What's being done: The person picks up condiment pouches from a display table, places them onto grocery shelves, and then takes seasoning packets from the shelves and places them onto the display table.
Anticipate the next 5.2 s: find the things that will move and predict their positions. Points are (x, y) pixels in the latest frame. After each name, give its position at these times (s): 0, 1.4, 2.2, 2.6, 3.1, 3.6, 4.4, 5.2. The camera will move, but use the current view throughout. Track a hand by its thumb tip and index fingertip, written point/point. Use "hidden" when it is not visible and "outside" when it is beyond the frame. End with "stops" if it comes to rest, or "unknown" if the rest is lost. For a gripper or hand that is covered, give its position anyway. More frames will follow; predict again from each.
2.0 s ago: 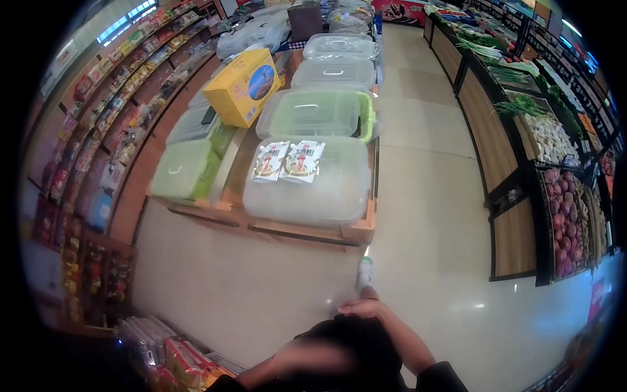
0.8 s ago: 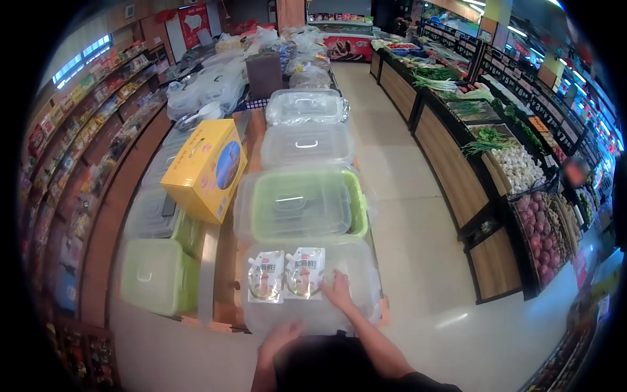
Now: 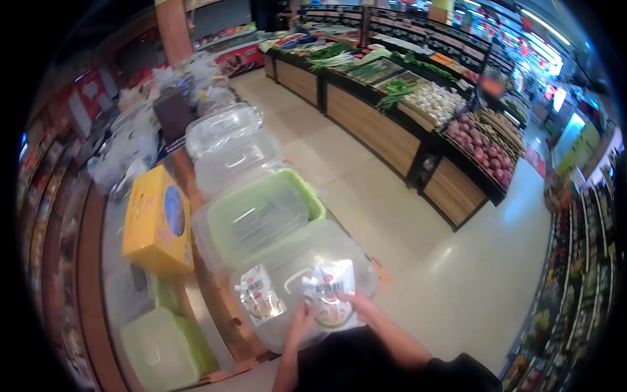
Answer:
white spouted condiment pouch: (332, 292) (502, 352) (514, 374) (524, 362) (532, 353) (550, 343) (559, 347) (572, 330)
left hand: (315, 307)/(314, 303) (488, 363)/(485, 361) (515, 371)/(518, 370) (530, 360)/(523, 361) (541, 349)/(534, 347) (553, 342)/(548, 344) (564, 339)/(562, 338) (580, 318)/(577, 319)
right hand: (337, 293)/(332, 289) (505, 369)/(504, 363) (523, 380)/(529, 376) (527, 369)/(524, 368) (531, 359)/(528, 357) (554, 346)/(552, 344) (563, 346)/(563, 345) (574, 328)/(573, 329)

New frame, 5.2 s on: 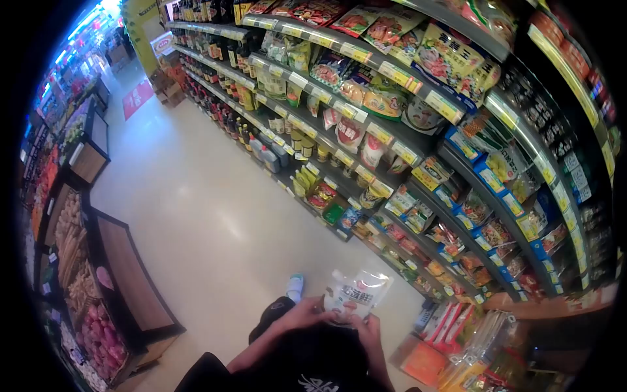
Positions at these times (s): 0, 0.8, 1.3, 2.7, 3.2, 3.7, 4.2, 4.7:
white spouted condiment pouch: (355, 297) (339, 242) (362, 204) (414, 122) stops
left hand: (335, 315)/(333, 305) (324, 245)/(330, 237) (358, 202)/(358, 201) (405, 127)/(402, 105) (406, 128)/(404, 116) (317, 220)/(324, 217) (292, 237)/(306, 228) (299, 262)/(302, 259)
right hand: (353, 316)/(351, 307) (345, 252)/(343, 252) (361, 213)/(359, 209) (422, 124)/(430, 124) (400, 144)/(429, 143) (356, 214)/(356, 207) (358, 234)/(346, 224) (340, 258)/(335, 257)

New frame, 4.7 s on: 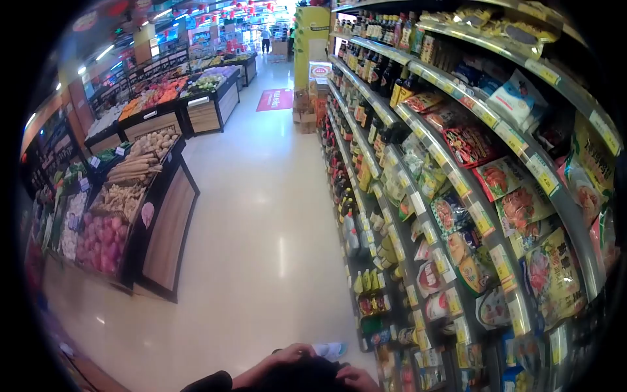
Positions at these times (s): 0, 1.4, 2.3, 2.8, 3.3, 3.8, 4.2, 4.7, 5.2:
left hand: (309, 357)/(314, 356) (274, 374)/(282, 371) outside outside outside unknown
right hand: (342, 381)/(339, 378) (292, 384)/(288, 382) outside outside outside unknown

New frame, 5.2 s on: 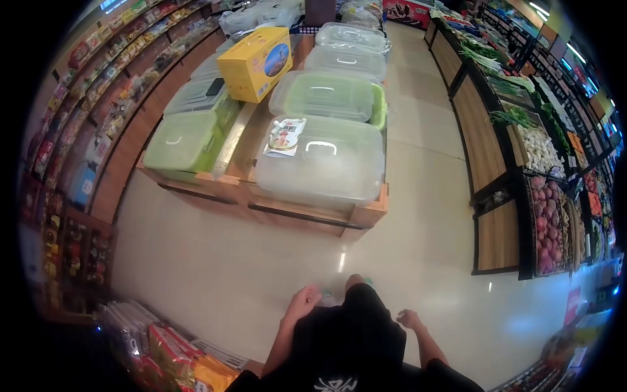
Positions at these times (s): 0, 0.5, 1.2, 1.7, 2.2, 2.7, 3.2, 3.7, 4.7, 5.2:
white spouted condiment pouch: (284, 136) (284, 136) (289, 135) (318, 167) (304, 209) (282, 243) (306, 297) (337, 361) outside outside
left hand: (318, 295)/(315, 289) (276, 171)/(273, 167) (289, 152)/(281, 147) (300, 184)/(300, 175) (279, 213)/(287, 215) (267, 233)/(269, 242) (296, 282)/(292, 286) (337, 350)/(327, 346) outside outside
right hand: (395, 318)/(399, 313) (334, 212)/(333, 209) (293, 149)/(309, 143) (312, 173)/(325, 167) (287, 222)/(300, 219) (260, 250)/(272, 248) (294, 304)/(299, 302) (330, 376)/(332, 367) outside outside

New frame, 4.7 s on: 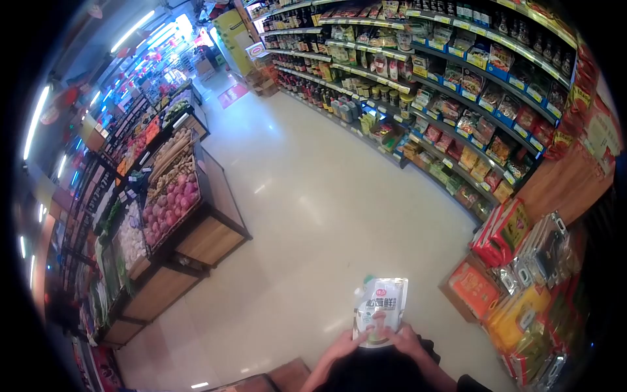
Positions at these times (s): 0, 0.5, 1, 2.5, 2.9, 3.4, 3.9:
white spouted condiment pouch: (380, 311) (386, 256) (388, 226) (391, 129) (370, 114) (340, 103) (354, 101)
left hand: (365, 332)/(368, 329) (379, 283)/(380, 276) (381, 243)/(384, 238) (387, 132)/(385, 133) (365, 120)/(366, 121) (335, 100)/(335, 102) (345, 107)/(347, 114)
right hand: (383, 331)/(381, 323) (389, 272)/(386, 266) (391, 241)/(389, 236) (394, 129)/(391, 129) (372, 112)/(372, 115) (340, 113)/(346, 112) (350, 105)/(354, 107)

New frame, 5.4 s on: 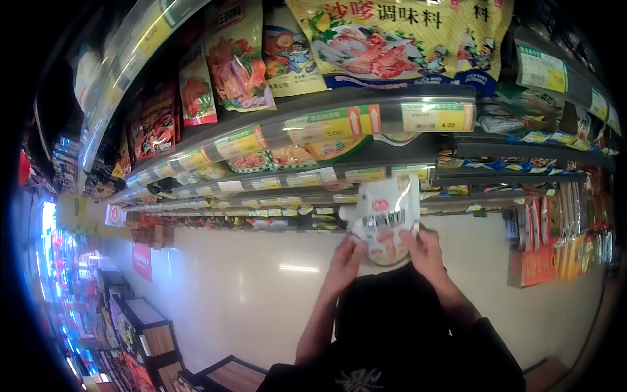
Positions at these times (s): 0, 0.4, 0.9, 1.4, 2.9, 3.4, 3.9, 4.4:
white spouted condiment pouch: (385, 221) (393, 151) (389, 140) stops
left hand: (366, 247)/(370, 234) (382, 165)/(367, 148) (381, 151)/(362, 142) (374, 170)/(347, 150) unknown
right hand: (401, 234)/(398, 235) (400, 159)/(406, 144) (402, 142)/(415, 124) (411, 176)/(433, 143) unknown

